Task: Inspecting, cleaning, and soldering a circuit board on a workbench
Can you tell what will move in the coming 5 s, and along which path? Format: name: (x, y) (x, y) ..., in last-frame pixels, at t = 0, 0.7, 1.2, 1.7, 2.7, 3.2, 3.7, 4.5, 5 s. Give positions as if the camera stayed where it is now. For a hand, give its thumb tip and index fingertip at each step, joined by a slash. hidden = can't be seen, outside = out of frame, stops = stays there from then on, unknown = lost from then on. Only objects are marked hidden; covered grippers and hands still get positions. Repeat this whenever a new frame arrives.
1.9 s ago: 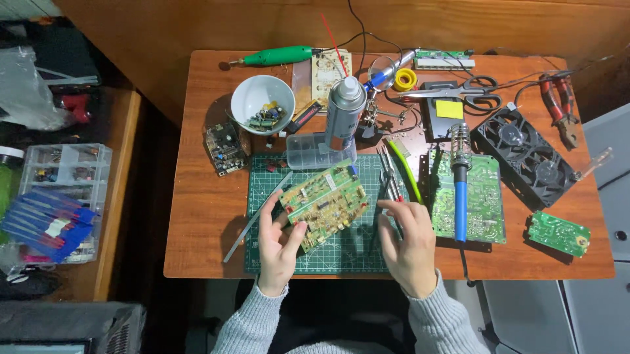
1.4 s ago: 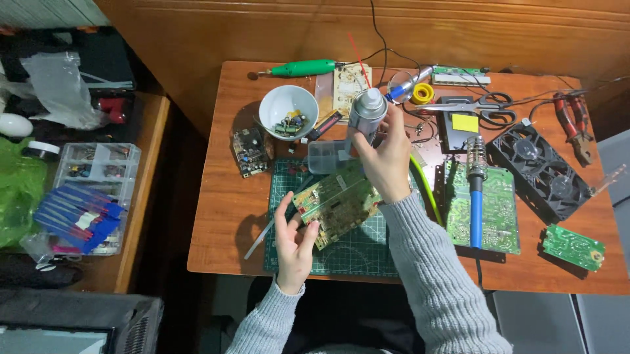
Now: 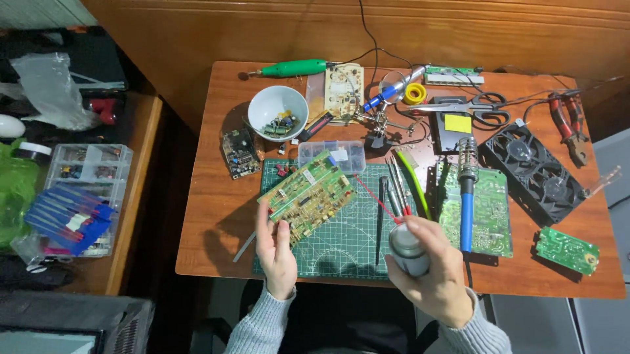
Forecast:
spray can with red straw: (409, 253) (391, 247) (390, 248) (391, 254) (397, 258) (364, 145) (359, 137) stops
thin black brush: (380, 220) (380, 220) (380, 220) (380, 220) (380, 220) (380, 220) (380, 220) (384, 221) (387, 245)
left hand: (279, 223)/(261, 200) (285, 223)/(274, 203) (286, 224)/(276, 203) (284, 223)/(274, 203) (280, 222)/(267, 202) (280, 221)/(272, 202) (282, 221)/(274, 202) (286, 224)/(277, 204) (288, 224)/(280, 204)
right hand: (391, 256)/(410, 222) (376, 256)/(381, 221) (375, 257)/(379, 225) (375, 263)/(380, 229) (380, 268)/(387, 233) (342, 149)/(373, 118) (351, 153)/(389, 109) (392, 221)/(380, 207) (374, 226)/(373, 232)

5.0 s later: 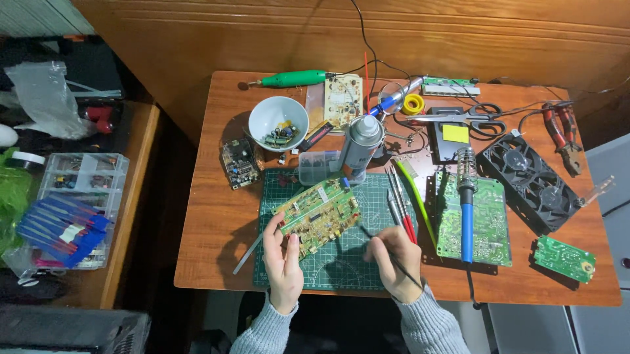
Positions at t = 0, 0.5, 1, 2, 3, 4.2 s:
green and tan circuit board with blue connector: (317, 215) (318, 215) (318, 216) (318, 217) (318, 217) (328, 223)
thin black brush: (392, 259) (392, 258) (391, 258) (391, 258) (391, 257) (379, 254)
right hand: (376, 238)/(375, 243) (369, 233)/(369, 244) (370, 235)/(361, 245) (374, 234)/(359, 238) (370, 236)/(366, 248) (367, 238)/(364, 247)

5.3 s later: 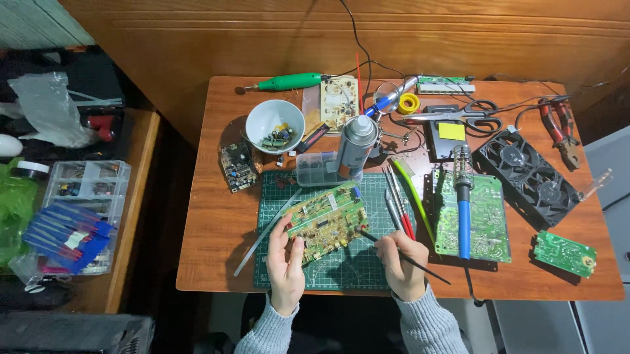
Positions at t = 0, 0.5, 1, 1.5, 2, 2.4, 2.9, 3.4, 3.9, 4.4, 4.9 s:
green and tan circuit board with blue connector: (325, 223) (326, 222) (326, 227) (331, 227) (331, 225) (323, 220) (324, 219) (319, 220) (319, 221) (318, 223) (311, 223)
thin black brush: (404, 257) (405, 260) (408, 253) (409, 258) (407, 253) (413, 254) (407, 256) (384, 235) (367, 219) stops
blue-handled soldering iron: (464, 206) (464, 206) (464, 206) (464, 206) (464, 206) (464, 206) (464, 206) (464, 206) (464, 206) (470, 208) (468, 280)
left hand: (296, 238)/(290, 215) (296, 237)/(291, 216) (288, 246)/(278, 225) (289, 237)/(281, 211) (304, 242)/(280, 210) (311, 240)/(281, 211) (312, 240)/(284, 211) (313, 245)/(283, 220) (315, 249)/(284, 226) (318, 249)/(282, 230) (317, 249)/(280, 237)
right hand: (385, 235)/(378, 255) (396, 238)/(380, 252) (391, 227)/(379, 224) (386, 235)/(378, 237) (384, 230)/(375, 233) (406, 241)/(384, 238) (403, 244)/(378, 250) (394, 226)/(386, 207) (394, 232)/(399, 214) (466, 214)/(482, 195) (482, 281)/(459, 268)

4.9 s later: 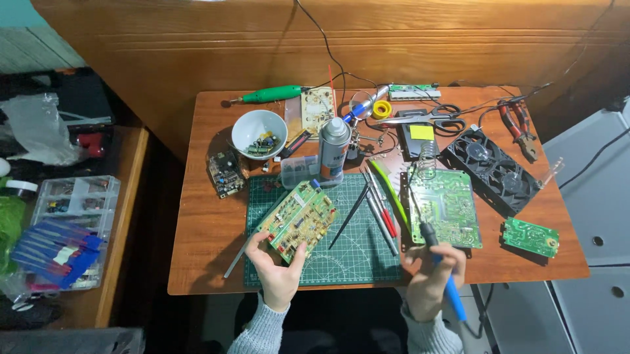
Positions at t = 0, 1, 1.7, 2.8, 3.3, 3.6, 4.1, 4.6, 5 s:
blue-handled soldering iron: (439, 261) (381, 262) (370, 262) stops
left hand: (303, 245)/(267, 235) (303, 246)/(280, 239) (303, 245)/(289, 242) (304, 246)/(291, 244) (305, 246)/(290, 244) (304, 245)/(290, 242) (303, 245)/(291, 244) (303, 245)/(283, 235) (304, 245)/(282, 233)
right hand: (450, 259)/(431, 252) (370, 247)/(372, 240) (358, 250)/(365, 252) stops

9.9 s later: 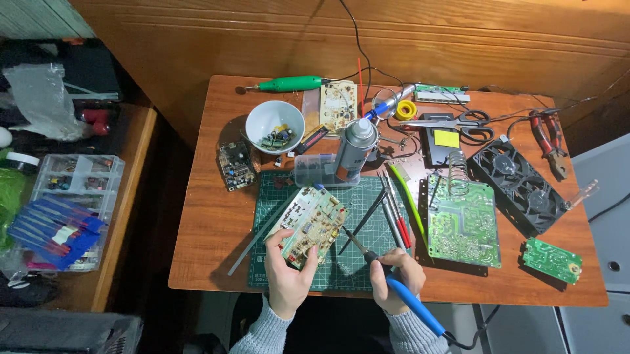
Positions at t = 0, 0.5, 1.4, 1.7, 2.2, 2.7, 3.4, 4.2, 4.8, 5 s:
green and tan circuit board with blue connector: (307, 227) (317, 226) (323, 227) (323, 227) (322, 226) (320, 225) stops
blue-handled soldering iron: (388, 276) (390, 277) (383, 273) (383, 273) (382, 273) (383, 275) (394, 282) stops
left hand: (314, 247)/(292, 233) (318, 251)/(306, 243) (320, 253)/(313, 245) (321, 253)/(314, 244) (321, 253)/(313, 244) (320, 251)/(310, 244) (320, 251)/(304, 236) (315, 248)/(280, 221) stops

